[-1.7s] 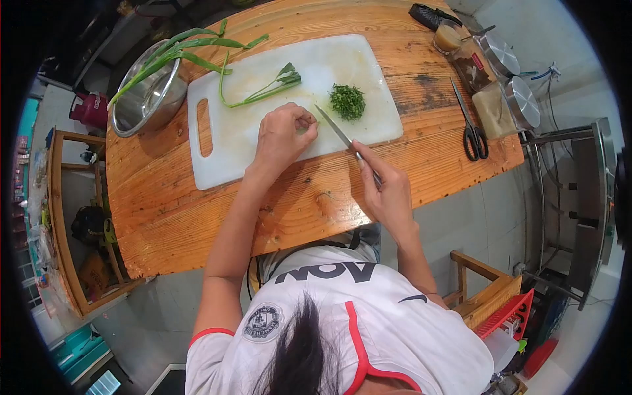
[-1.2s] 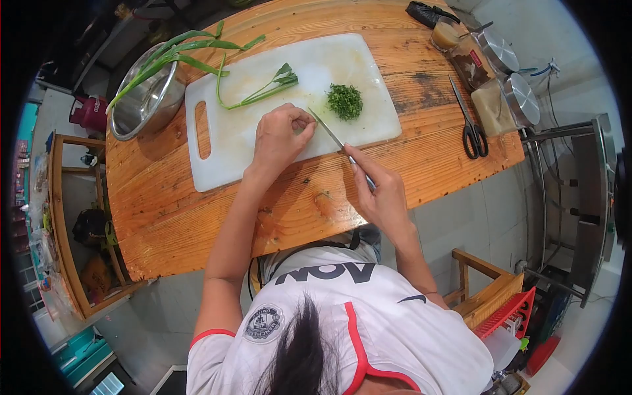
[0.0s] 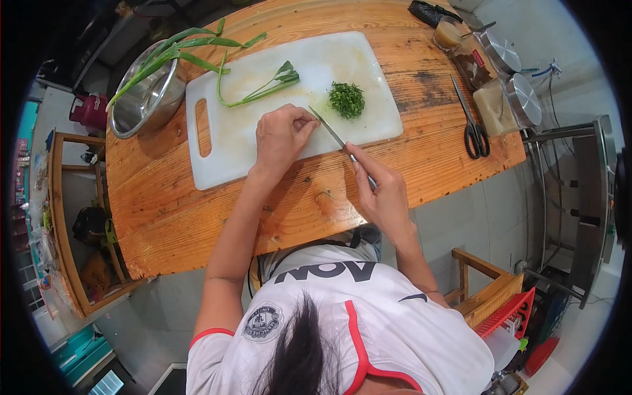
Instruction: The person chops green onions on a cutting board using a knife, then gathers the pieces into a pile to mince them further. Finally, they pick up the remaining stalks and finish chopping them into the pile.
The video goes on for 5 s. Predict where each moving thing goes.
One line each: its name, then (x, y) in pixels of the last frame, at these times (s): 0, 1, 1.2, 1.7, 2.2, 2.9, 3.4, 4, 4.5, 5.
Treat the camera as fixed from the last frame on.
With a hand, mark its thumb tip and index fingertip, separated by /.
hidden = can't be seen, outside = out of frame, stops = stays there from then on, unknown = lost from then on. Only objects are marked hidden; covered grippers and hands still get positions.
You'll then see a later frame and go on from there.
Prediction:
steel kitchen knife: (343, 145) (341, 144) (333, 137) (335, 140) (329, 132) (334, 139) (333, 138) (329, 130) (326, 125) (326, 133)
right hand: (357, 167)/(351, 144) (356, 166)/(350, 143) (346, 159)/(338, 138) (349, 162)/(343, 138) (343, 152)/(337, 129) (349, 159)/(343, 137) (347, 159)/(341, 137) (342, 149)/(336, 130) (340, 141)/(334, 123) (339, 151)/(333, 131)

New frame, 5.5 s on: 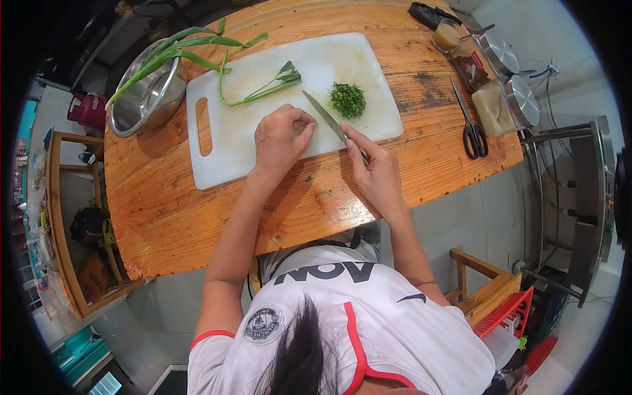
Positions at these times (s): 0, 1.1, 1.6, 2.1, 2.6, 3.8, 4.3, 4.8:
steel kitchen knife: (338, 129) (364, 123) (390, 138) (395, 126) (384, 131) (351, 136) (352, 148) (353, 149)
short green stem piece: hidden hidden hidden hidden (308, 126) (300, 126) (315, 115) (316, 114)
left hand: (312, 125)/(309, 120) (329, 128)/(368, 113) (319, 114)/(351, 93) (340, 93)/(340, 88) (310, 99)/(312, 96) (298, 129)/(297, 124) (313, 120)/(310, 115) (314, 119)/(312, 118)
right hand: (350, 145)/(344, 129) (370, 142)/(385, 129) (400, 159)/(410, 149) (408, 140)/(403, 131) (394, 152)/(393, 134) (363, 157)/(359, 134) (364, 176)/(359, 149) (365, 174)/(359, 146)

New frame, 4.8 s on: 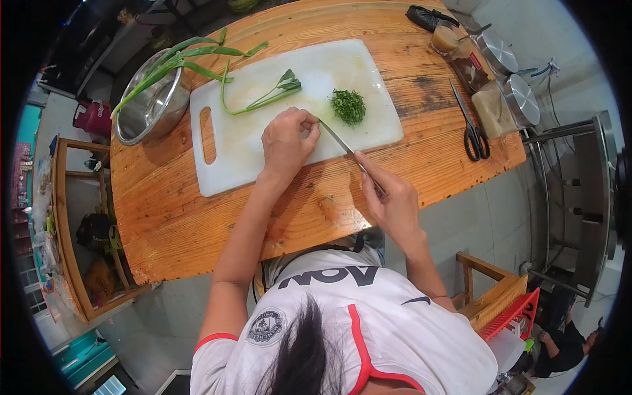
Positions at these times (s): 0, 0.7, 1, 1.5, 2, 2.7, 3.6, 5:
steel kitchen knife: (353, 155) (347, 152) (352, 147) (338, 142) (349, 150) (346, 149) (350, 147) (360, 140)
right hand: (366, 179)/(359, 152) (361, 176)/(353, 152) (363, 168)/(356, 144) (356, 167)/(346, 144) (364, 171)/(356, 149) (360, 170)/(353, 148) (366, 165)/(360, 146) (373, 157)/(368, 137)

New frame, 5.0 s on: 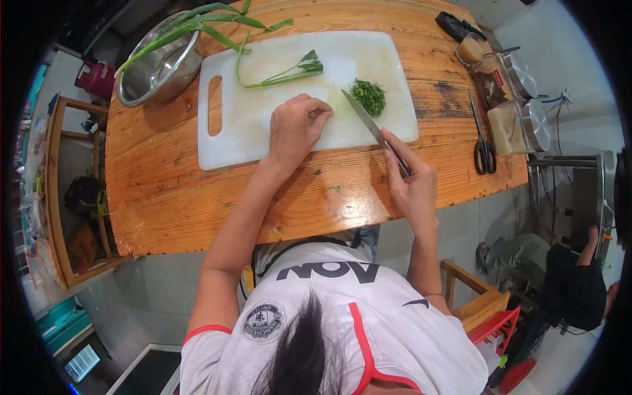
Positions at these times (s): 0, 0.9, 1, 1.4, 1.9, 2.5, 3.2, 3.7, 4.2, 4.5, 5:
steel kitchen knife: (378, 134) (376, 139) (375, 140) (373, 141) (362, 133) (369, 143) (362, 134) (365, 137) (369, 139) (363, 131) (357, 129)
right hand: (388, 154)/(387, 132) (386, 161)/(382, 140) (385, 161)/(381, 139) (383, 163)/(381, 139) (373, 156)/(369, 133) (380, 167)/(376, 141) (373, 157)/(369, 133) (375, 158)/(371, 135) (379, 157)/(375, 135) (373, 150)/(369, 129) (367, 151)/(364, 128)

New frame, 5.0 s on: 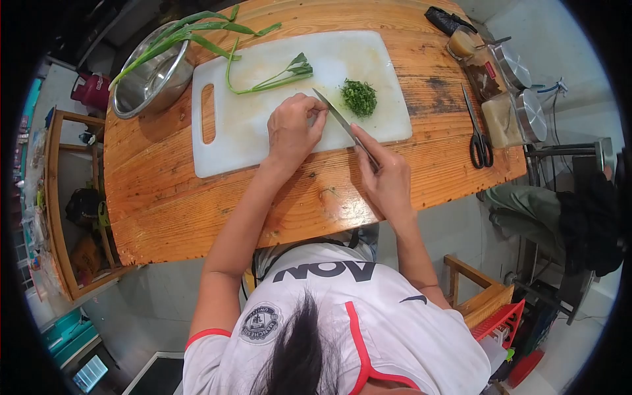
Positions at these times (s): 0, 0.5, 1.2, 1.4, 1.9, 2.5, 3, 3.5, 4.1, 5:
steel kitchen knife: (349, 129) (357, 137) (366, 128) (349, 129) (382, 128) (396, 139) (413, 143) (404, 136) (407, 136) (361, 148)
left hand: (323, 112)/(322, 106) (322, 109)/(321, 102) (318, 114)/(314, 110) (315, 114)/(313, 110) (317, 109)/(339, 88) (333, 116)/(368, 95) (346, 101)/(351, 95) (346, 91)/(345, 80) (310, 107)/(301, 102) (316, 116)/(314, 109)
right hand: (360, 151)/(355, 129) (367, 155)/(364, 133) (375, 150)/(373, 129) (359, 152)/(356, 129) (390, 161)/(385, 136) (406, 171)/(404, 147) (425, 160)/(421, 140) (417, 150)/(410, 134) (407, 156)/(414, 133) (374, 169)/(370, 145)

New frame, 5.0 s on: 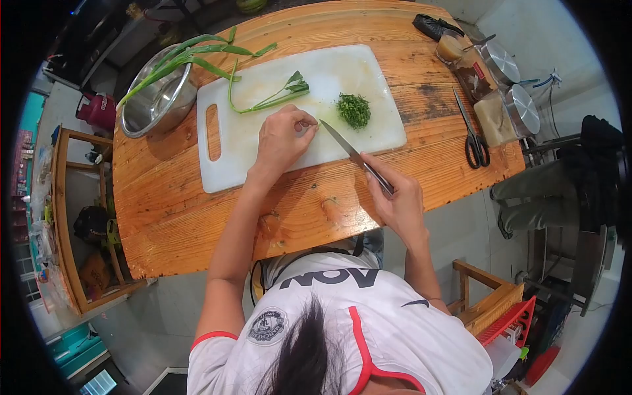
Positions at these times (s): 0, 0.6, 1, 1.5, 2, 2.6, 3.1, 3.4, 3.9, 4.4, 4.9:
steel kitchen knife: (357, 157) (364, 151) (377, 145) (351, 152) (367, 152) (359, 156) (359, 156) (364, 156) (358, 158) (355, 157) (349, 146)
left hand: (314, 130)/(312, 124) (307, 106)/(311, 102) (317, 129)/(317, 125) (300, 134)/(298, 133) (311, 120)/(310, 115) (315, 125)/(314, 121) (321, 122)/(318, 119) (316, 122)/(314, 116) (319, 124)/(317, 121) stops
right hand: (371, 176)/(365, 154) (379, 169)/(376, 148) (388, 165)/(387, 144) (365, 168)/(361, 150) (378, 172)/(375, 152) (371, 174)/(366, 155) (371, 177)/(366, 156) (376, 174)/(372, 155) (369, 178)/(364, 157) (365, 179)/(361, 155) (362, 169)/(357, 146)

